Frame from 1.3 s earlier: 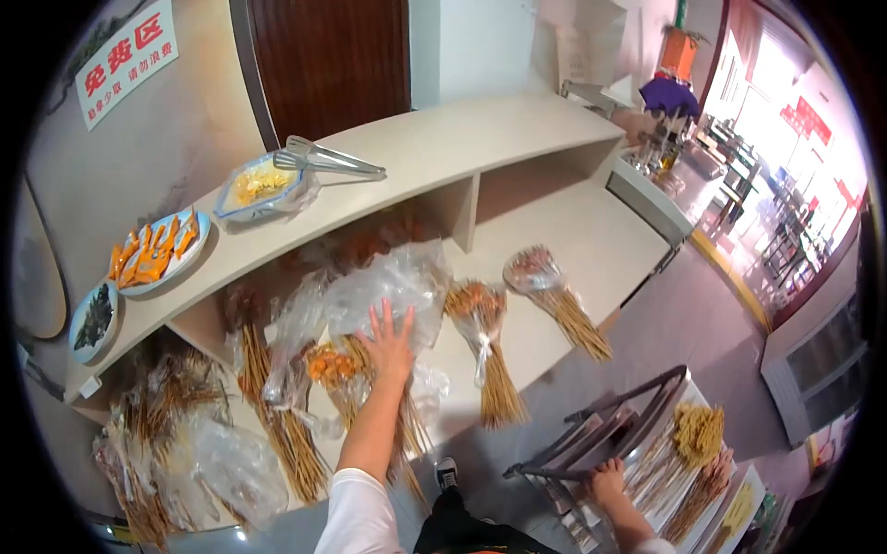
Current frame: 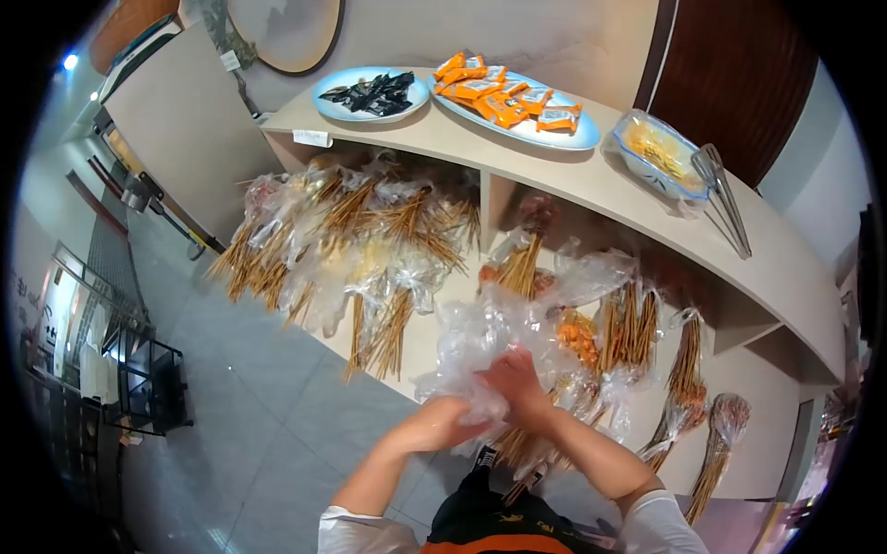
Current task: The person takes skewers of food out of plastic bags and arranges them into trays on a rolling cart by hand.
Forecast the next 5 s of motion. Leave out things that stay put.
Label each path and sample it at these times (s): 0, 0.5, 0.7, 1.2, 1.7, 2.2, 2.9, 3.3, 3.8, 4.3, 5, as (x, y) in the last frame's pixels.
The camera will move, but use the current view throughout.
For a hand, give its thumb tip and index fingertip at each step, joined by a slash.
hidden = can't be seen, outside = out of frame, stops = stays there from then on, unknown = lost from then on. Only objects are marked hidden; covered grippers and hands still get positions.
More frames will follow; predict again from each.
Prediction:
crumpled clear plastic bag: (485, 346) (715, 396) (744, 458) (815, 431) (785, 419) (777, 429) stops
long clear plastic bag: (589, 280) (589, 280) (589, 280) (589, 280) (598, 276) (585, 279) (572, 254) stops
bundle of brown food skewers: (617, 330) (617, 330) (617, 330) (617, 330) (617, 330) (617, 330) (619, 318) (625, 335) (609, 365) (619, 365) (611, 377)
clear plastic skewer bag: (619, 288) (619, 288) (619, 288) (619, 288) (619, 288) (619, 288) (627, 286) (637, 301) (629, 324) (641, 328) (640, 336)
bagged bundle of reddish food skewers: (644, 321) (644, 321) (644, 321) (644, 321) (644, 321) (644, 321) (644, 321) (678, 322) (671, 325) stops
left hand: (481, 427)/(486, 409) (414, 329)/(414, 327) (481, 335)/(481, 329) (597, 371)/(600, 356) (577, 296)/(577, 279) (576, 277)/(571, 271) (642, 309)/(634, 278) (661, 317)/(638, 304) (620, 357)/(620, 344) (627, 345)/(630, 335) (616, 356)/(630, 349)
right hand: (489, 410)/(483, 371) (735, 400)/(740, 390) (767, 445)/(771, 437) (802, 438)/(818, 422) (794, 423)/(811, 412) (680, 344)/(681, 333) (645, 282)/(643, 290) (683, 294)/(677, 296) (648, 340)/(648, 335) (656, 349)/(660, 344) (636, 378)/(644, 359)

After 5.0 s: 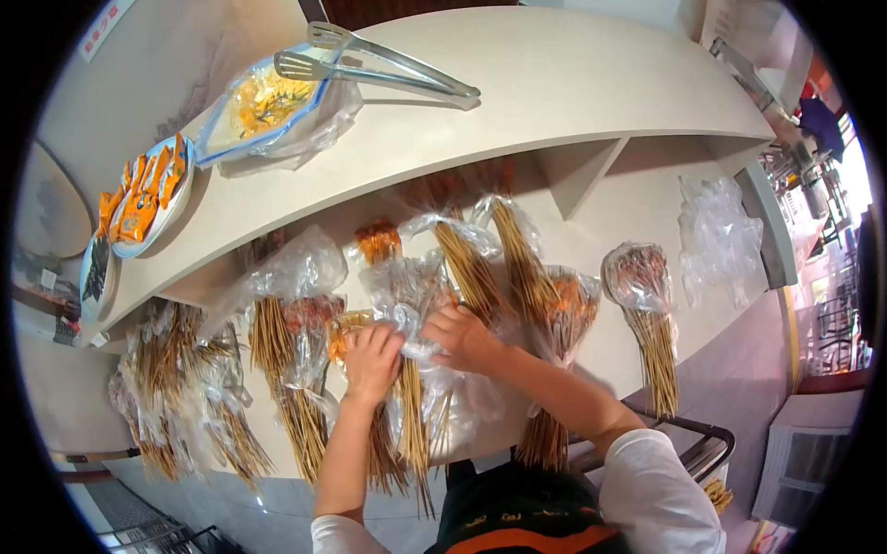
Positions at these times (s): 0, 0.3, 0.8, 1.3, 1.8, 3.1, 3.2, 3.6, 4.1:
bundle of brown food skewers: (412, 366) (404, 364) (407, 364) (417, 376) (430, 374) (465, 376) (468, 376) (468, 386) (519, 379)
clear plastic skewer bag: (410, 302) (407, 306) (402, 311) (400, 327) (407, 331) (425, 350) (428, 353) (403, 327) (419, 314)
left hand: (390, 350)/(395, 337) (361, 343)/(356, 343) (350, 386)/(336, 373) (383, 410)/(406, 413) (384, 389)/(373, 366) (417, 327)/(406, 310) (419, 337)/(409, 325) (370, 276)/(369, 279) (379, 307)/(378, 264)
right hand: (437, 353)/(426, 332) (469, 320)/(466, 316) (505, 311)/(500, 294) (436, 414)/(433, 405) (415, 391)/(415, 389) (516, 427)/(516, 403) (519, 430)/(518, 406) (537, 444)/(536, 418) (568, 463)/(568, 436)

